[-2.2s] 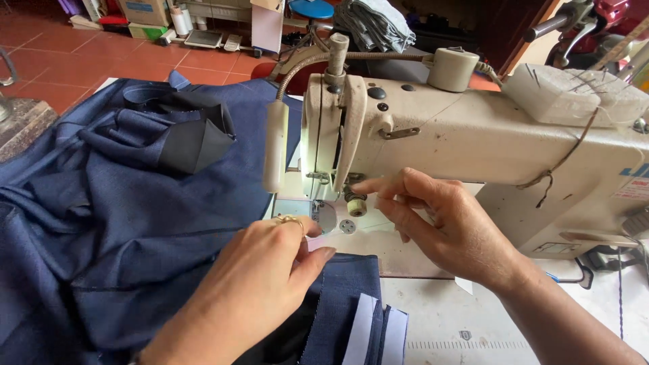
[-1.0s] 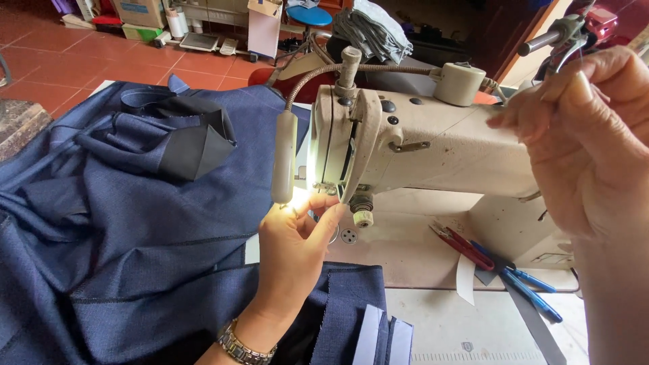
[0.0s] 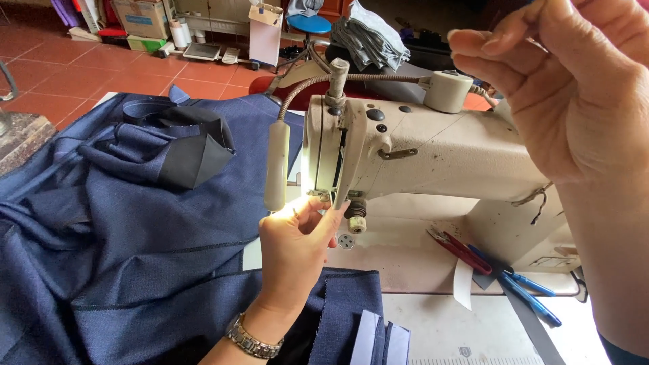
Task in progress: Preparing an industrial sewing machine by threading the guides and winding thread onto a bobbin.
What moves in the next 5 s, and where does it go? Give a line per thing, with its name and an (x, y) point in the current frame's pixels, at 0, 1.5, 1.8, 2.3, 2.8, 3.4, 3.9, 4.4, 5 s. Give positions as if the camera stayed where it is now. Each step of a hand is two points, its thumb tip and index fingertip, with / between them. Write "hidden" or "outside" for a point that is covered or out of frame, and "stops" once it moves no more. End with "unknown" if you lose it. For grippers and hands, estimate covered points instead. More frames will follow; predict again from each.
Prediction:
thin dark sewing thread: (436, 137) (389, 183) (382, 184) (374, 167) (402, 167) (392, 171) stops
left hand: (343, 206)/(339, 218) (386, 191)/(370, 205) (376, 188)/(365, 203) (348, 163)/(337, 178) (309, 142)/(308, 133) (317, 159)/(315, 143) (318, 162)/(318, 144) (320, 171)/(323, 145) (319, 174)/(321, 148)
right hand: outside/(510, 37) (414, 198)/(393, 183) (383, 206)/(388, 184) (392, 191)/(397, 173) (408, 177)/(416, 160) (400, 179)/(404, 166) (398, 181)/(402, 168) (392, 180)/(395, 169) (395, 179)/(401, 169)

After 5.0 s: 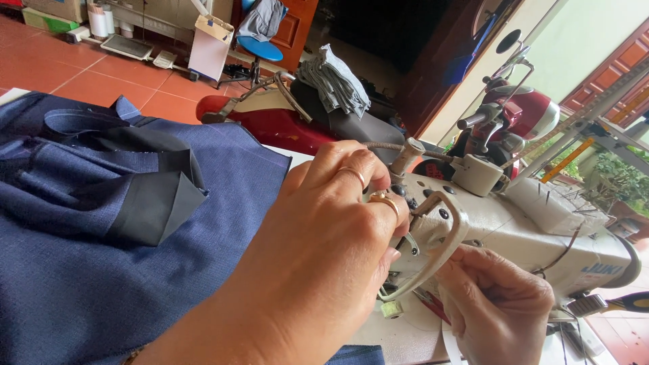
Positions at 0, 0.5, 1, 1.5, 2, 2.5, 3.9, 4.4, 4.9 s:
thin dark sewing thread: (429, 249) (425, 248) (423, 249) (423, 248) (423, 247) (423, 246) (422, 305) (381, 306) (353, 307)
left hand: (383, 264)/(392, 236) (381, 259)/(394, 228) (364, 247)/(391, 227) (373, 245)/(391, 230) (383, 243)/(393, 227) (389, 245)/(399, 224) unknown
right hand: (441, 263)/(445, 252) (440, 262)/(441, 247) (436, 262)/(439, 252) (433, 258)/(432, 244) (437, 258)/(433, 236) (434, 259)/(433, 240) (458, 335)/(464, 301) unknown

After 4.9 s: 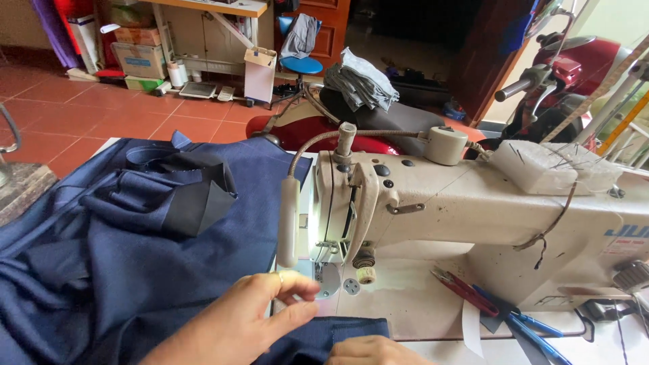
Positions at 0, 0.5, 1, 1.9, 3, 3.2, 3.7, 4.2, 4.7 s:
thin dark sewing thread: (330, 272) (322, 253) (335, 252) (320, 276) (372, 335) (373, 339) (351, 317) (317, 273) (317, 269)
left hand: (318, 323)/(322, 315) (323, 259)/(330, 275) (339, 257)/(335, 282) (280, 256)/(293, 276) (369, 350)/(369, 340) (371, 351)/(372, 341) (336, 334)/(334, 335) (306, 272)/(310, 277) (308, 271)/(311, 276)
right hand: outside outside/(335, 361) outside/(348, 358) (335, 298)/(333, 292) (383, 338)/(380, 344) (381, 341)/(380, 347) (366, 305)/(371, 313) (355, 269)/(347, 265) (353, 278)/(350, 268)

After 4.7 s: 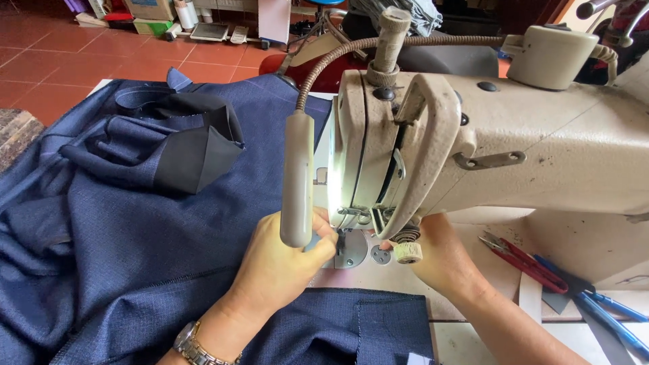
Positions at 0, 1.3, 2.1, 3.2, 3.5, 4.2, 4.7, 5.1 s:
thin dark sewing thread: (339, 237) (339, 236) (342, 238) (386, 330) (353, 252) hidden hidden (346, 248)
left hand: (328, 240)/(331, 246) (327, 237)/(326, 243) (329, 242)/(325, 239) (372, 327)/(375, 328) (340, 258)/(338, 260) (334, 243)/(329, 244) (339, 244)/(317, 254) (341, 247)/(335, 256)
right hand: (383, 245)/(380, 233) (361, 236)/(373, 252) (360, 244)/(364, 248) (397, 327)/(404, 339) (367, 241)/(370, 255) (369, 227)/(381, 254) (360, 245)/(358, 244) (358, 254)/(353, 256)

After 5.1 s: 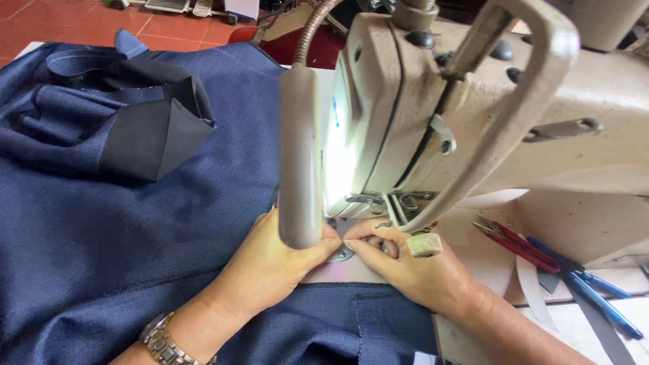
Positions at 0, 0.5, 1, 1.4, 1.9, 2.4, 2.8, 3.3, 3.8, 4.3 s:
red thread snips: (516, 245) (502, 235) (492, 215) (406, 249) (394, 260) (454, 221) (492, 235) stops
thin dark sewing thread: (342, 240) (343, 244) (351, 251) (355, 252) (357, 256) (331, 243) (322, 240) hidden hidden hidden
left hand: (338, 240)/(331, 250) (338, 244)/(337, 250) (348, 247)/(346, 252) (349, 249)/(347, 256) (351, 255)/(353, 265) (328, 244)/(300, 260) (313, 237)/(295, 250) (317, 237)/(293, 247) (298, 240)/(287, 245) (317, 240)/(291, 250)
right hand: (354, 246)/(348, 248) (502, 248)/(485, 218) (497, 228)/(488, 211) (410, 262)/(409, 271) (371, 266)/(359, 253) (451, 235)/(449, 218) (405, 234)/(395, 214) (368, 231)/(362, 216) (360, 224)/(356, 213) (359, 240)/(372, 246)

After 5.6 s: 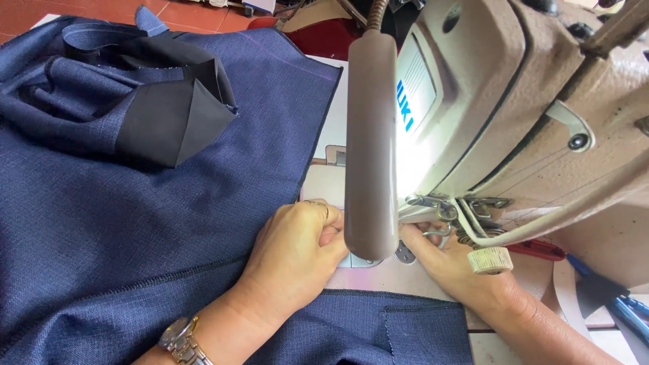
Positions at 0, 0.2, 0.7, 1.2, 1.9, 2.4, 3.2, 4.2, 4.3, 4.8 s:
left hand: (351, 236)/(319, 250) (355, 234)/(320, 251) (355, 233)/(328, 249) (355, 232)/(328, 249) (359, 231)/(329, 248) (360, 229)/(330, 248) (354, 230)/(339, 247) (350, 230)/(342, 244) stops
right hand: (403, 221)/(435, 243) (401, 221)/(433, 244) (403, 222)/(440, 244) (399, 221)/(434, 245) (400, 222)/(434, 249) (394, 235)/(436, 249) (397, 236)/(437, 251) (401, 240)/(435, 257) (401, 240)/(435, 255) (400, 242)/(430, 255)

